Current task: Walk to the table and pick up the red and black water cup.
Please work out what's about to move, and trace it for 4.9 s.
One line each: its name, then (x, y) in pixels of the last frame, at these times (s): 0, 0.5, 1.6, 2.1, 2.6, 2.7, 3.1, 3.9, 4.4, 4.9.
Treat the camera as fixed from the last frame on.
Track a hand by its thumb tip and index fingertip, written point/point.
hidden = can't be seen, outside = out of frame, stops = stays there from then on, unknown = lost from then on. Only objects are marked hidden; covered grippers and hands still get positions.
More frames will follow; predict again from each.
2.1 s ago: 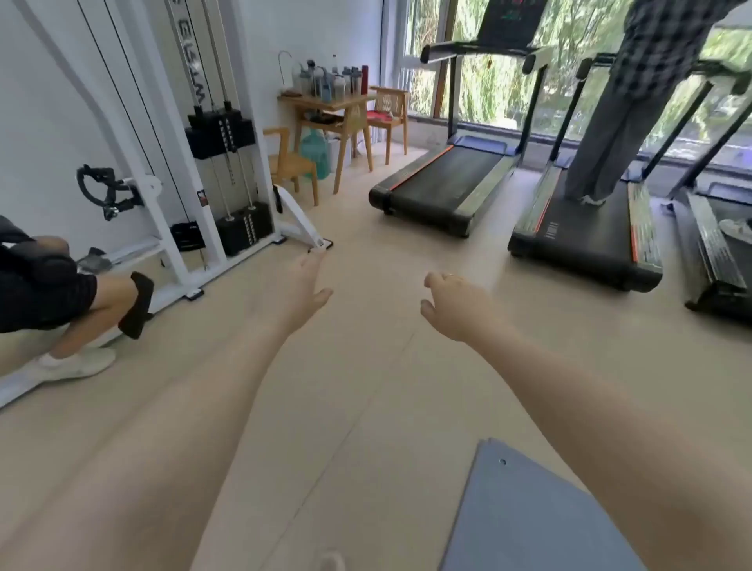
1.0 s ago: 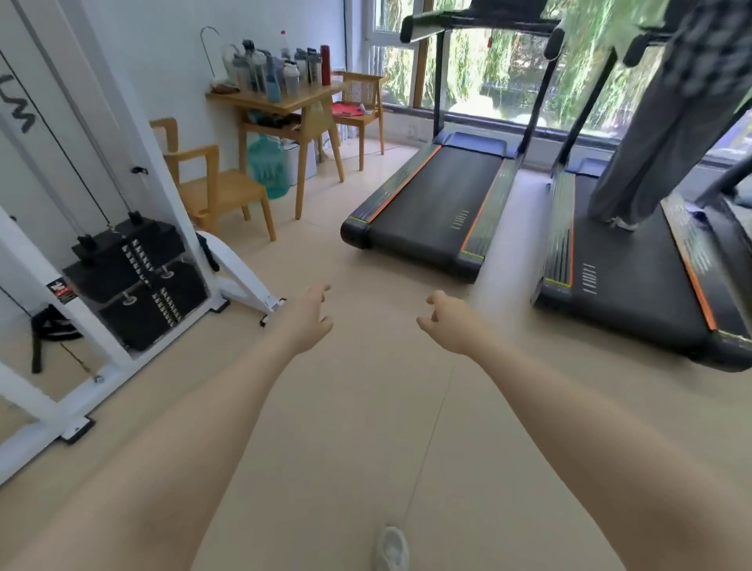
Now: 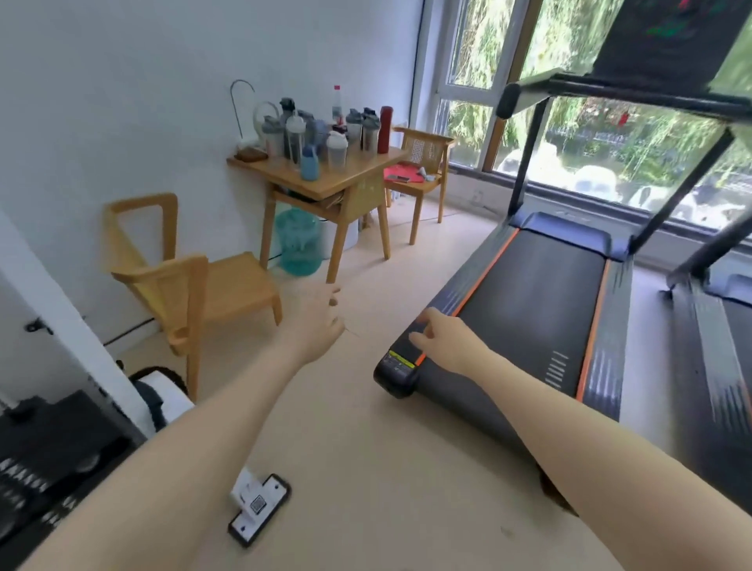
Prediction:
red thermos: (384, 130) (384, 130) (384, 130) (384, 130) (385, 127) (386, 125) (391, 98) (386, 108) (386, 84) (359, 77)
tall black shaker bottle: hidden (371, 115) (371, 115) (371, 115) (371, 115) (371, 115) (371, 115) (376, 118) (386, 73) (370, 69)
left hand: (344, 312)/(340, 282) (341, 204)/(341, 192) (369, 105)/(370, 101) (376, 93)/(376, 89) (378, 100)/(377, 94) (379, 103)/(378, 97) (400, 99)/(390, 91) (397, 96)/(383, 99) (393, 76)/(381, 74) (362, 71)/(355, 65)
right hand: (411, 331)/(416, 316) (383, 203)/(386, 204) (381, 127)/(380, 129) (391, 103)/(390, 102) (384, 114)/(381, 108) (386, 112)/(383, 107) (395, 82)/(388, 75) (370, 118)/(361, 108) (381, 73)/(375, 58) (360, 59)/(351, 47)

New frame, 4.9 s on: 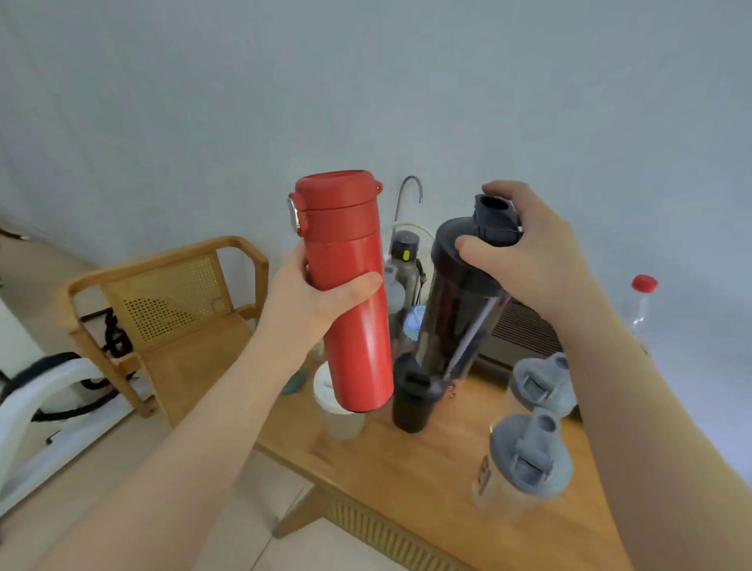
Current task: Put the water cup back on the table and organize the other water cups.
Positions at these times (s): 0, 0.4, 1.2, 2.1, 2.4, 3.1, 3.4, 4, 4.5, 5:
red thermos: (349, 288) (241, 218) (297, 282) (309, 286) stops
tall black shaker bottle: (465, 297) (333, 218) (331, 180) (327, 238) (328, 306) (327, 338) (336, 337) stops
smoky bottle with black cap and yellow button: (405, 261) (405, 261) (405, 261) (405, 261) (405, 261) (405, 261) (405, 261) (388, 241) (343, 184) (331, 244)
left hand: (385, 280)/(354, 241) (249, 203)/(241, 174) (289, 287)/(294, 267) (299, 288)/(306, 261) (293, 290)/(294, 258) (294, 290)/(284, 255) (294, 241)/(291, 221) (340, 198)/(352, 196) (339, 203)/(346, 174) (321, 249)/(331, 230)
right hand: (460, 235)/(476, 182) (349, 164)/(376, 135) (336, 145)/(364, 124) (323, 198)/(353, 174) (325, 276)/(361, 253) (304, 316)/(355, 292) (363, 236)/(380, 232) (383, 210)/(405, 193) (329, 158)/(358, 124) (317, 256)/(354, 237)

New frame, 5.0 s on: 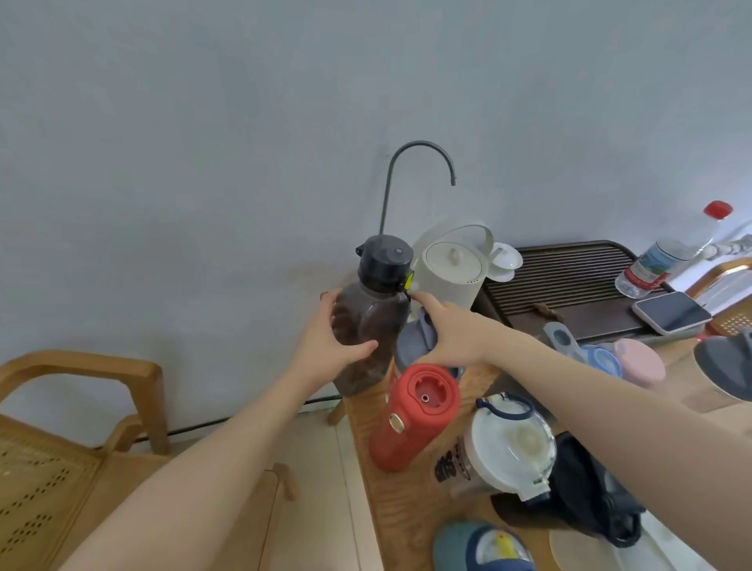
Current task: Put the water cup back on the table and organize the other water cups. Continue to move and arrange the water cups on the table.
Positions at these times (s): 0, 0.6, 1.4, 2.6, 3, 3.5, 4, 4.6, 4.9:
red thermos: (411, 417) (411, 417) (437, 428) (437, 433) (431, 417) (413, 400) (404, 382) (395, 382) (395, 382)
tall black shaker bottle: (576, 494) (576, 494) (576, 494) (576, 494) (576, 494) (576, 494) (576, 494) (576, 494) (595, 494)
smoky bottle with black cap and yellow button: (371, 318) (383, 320) (392, 301) stops
clear shaker with gray lid: (416, 347) (440, 320) (452, 312) stops
smoky gray shaker with gray lid: (546, 353) (546, 353) (523, 362) (510, 334) (518, 312) stops
clear bottle with white lid and navy button: (499, 452) (499, 452) (499, 452) (499, 452) (499, 452) (477, 408) (451, 376) (458, 367) (458, 367)
left hand: (377, 342)/(353, 292) (379, 347)/(367, 293) (455, 387)/(459, 344) (457, 420)/(441, 356) (458, 401)/(434, 343) (441, 403)/(420, 328) (433, 389)/(422, 318) (599, 490)/(583, 382) (643, 562)/(625, 425)
right hand: (404, 367)/(410, 289) (429, 307)/(444, 261) (514, 379)/(520, 299) (499, 326)/(512, 265) (531, 434)/(487, 360) (491, 433)/(467, 345) (455, 391)/(447, 306) (627, 394)/(616, 366) (641, 444)/(646, 389)

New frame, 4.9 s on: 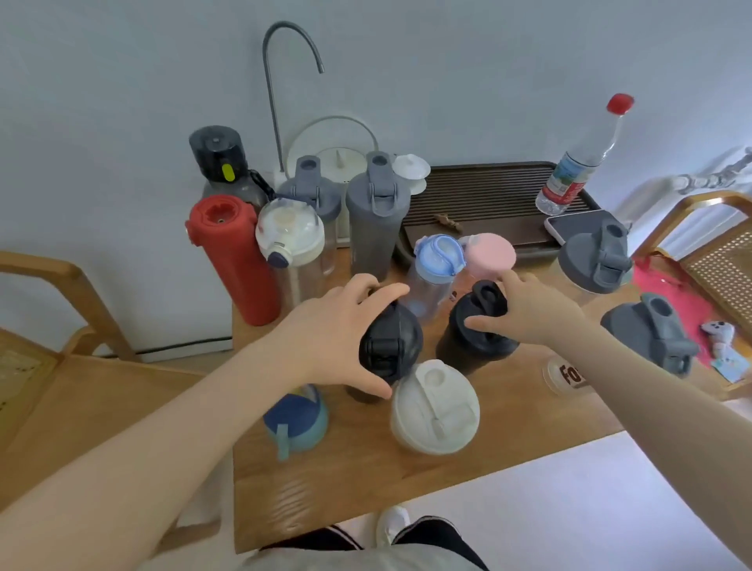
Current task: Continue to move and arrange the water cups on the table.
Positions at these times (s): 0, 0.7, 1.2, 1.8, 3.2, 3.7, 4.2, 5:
tall black shaker bottle: (384, 350) (386, 315) (389, 293) (388, 271) (446, 265) (446, 265) (383, 259) (357, 261)
clear bottle with light blue lid: (432, 276) (432, 276) (432, 302) (430, 322) (436, 329) (426, 326) stops
clear shaker with gray lid: (586, 268) (586, 268) (586, 268) (586, 268) (570, 275) (464, 252) (411, 258) (421, 250)
clear FoYes shaker with gray lid: (623, 347) (623, 347) (623, 347) (623, 347) (623, 347) (623, 347) (623, 347) (605, 354)
left hand: (392, 395)/(409, 284) (395, 333)/(390, 256) (392, 313)/(388, 235) (376, 280)/(374, 215) (450, 338)/(458, 288) (398, 277)/(406, 226) (378, 272)/(384, 218) (497, 302)/(504, 269)
right hand: (463, 321)/(494, 279) (465, 304)/(493, 280) (428, 304)/(419, 261) (414, 314)/(412, 266) (550, 264)/(586, 215) (459, 250)/(468, 180) (398, 251)/(417, 194) (593, 297)/(615, 265)

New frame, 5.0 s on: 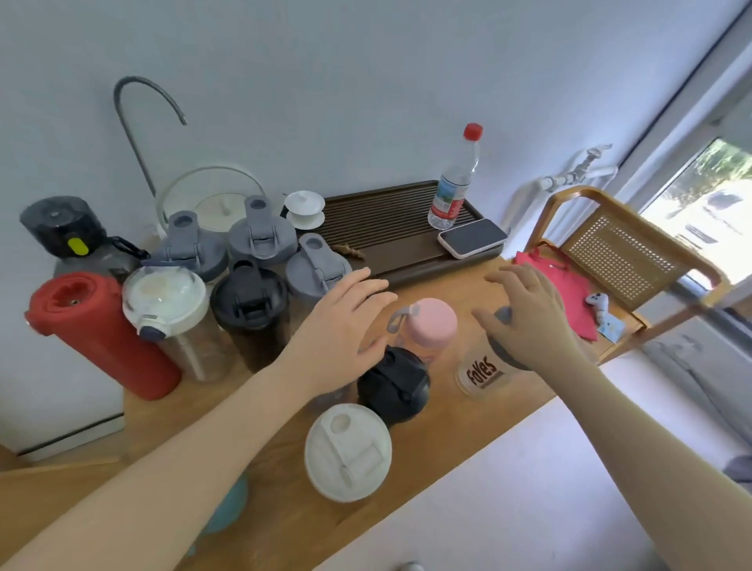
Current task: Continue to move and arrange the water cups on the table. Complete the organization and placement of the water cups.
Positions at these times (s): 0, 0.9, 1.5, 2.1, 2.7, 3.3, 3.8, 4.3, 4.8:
clear bottle with light blue lid: (332, 365) (332, 365) (332, 365) (332, 365) (332, 365) (332, 365) (321, 376) (369, 335) (382, 310)
clear FoYes shaker with gray lid: (496, 356) (628, 376) (400, 468) (127, 382) (118, 420) (124, 418) (131, 411) stops
short black shaker bottle: (394, 385) (394, 385) (373, 389) (294, 322) (228, 395) (229, 390) (231, 382) stops
teal kids bottle with navy lid: (226, 504) (226, 504) (226, 504) (226, 504) (226, 504) (226, 504) (216, 495) (274, 463) (299, 443)
left hand: (384, 335)/(389, 300) (561, 377)/(495, 285) (396, 428)/(279, 363) (176, 401)/(77, 291) (137, 447)/(98, 377) (146, 456)/(54, 385) (204, 541)/(216, 445) (271, 488)/(274, 403) (281, 445)/(299, 377)
right hand: (472, 309)/(486, 277) (561, 358)/(548, 241) (394, 431)/(362, 344) (275, 368)/(268, 212) (184, 442)/(194, 340) (178, 421)/(217, 336) (300, 385)/(321, 335) (359, 320)/(382, 274) (371, 299)/(385, 267)

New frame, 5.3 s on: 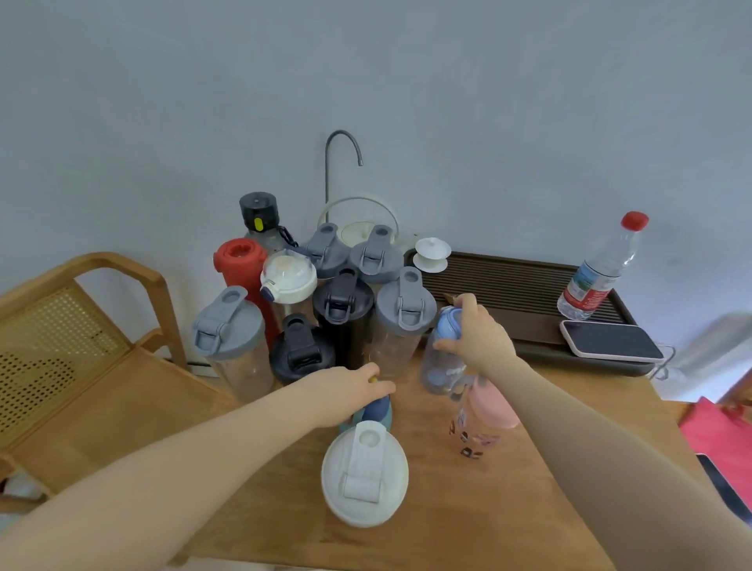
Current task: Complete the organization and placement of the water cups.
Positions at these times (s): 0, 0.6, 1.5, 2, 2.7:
short black shaker bottle: (302, 353) (302, 353) (313, 371) (308, 378) (293, 374)
teal kids bottle with navy lid: (372, 411) (411, 401) (415, 386) stops
pink-lidded cartoon bottle: (484, 419) (480, 412) (474, 391) stops
frosted shaker with white lid: (364, 474) (364, 474) (361, 480) (351, 390) (357, 368)
left hand: (350, 402)/(395, 386) (417, 400)/(426, 357) (322, 389)/(331, 324) (259, 423)/(302, 366) (236, 356)/(256, 303)
right hand: (434, 343)/(456, 307) (471, 419)/(469, 362) (370, 530)/(330, 437) (353, 412)/(332, 355) (285, 426)/(293, 355)

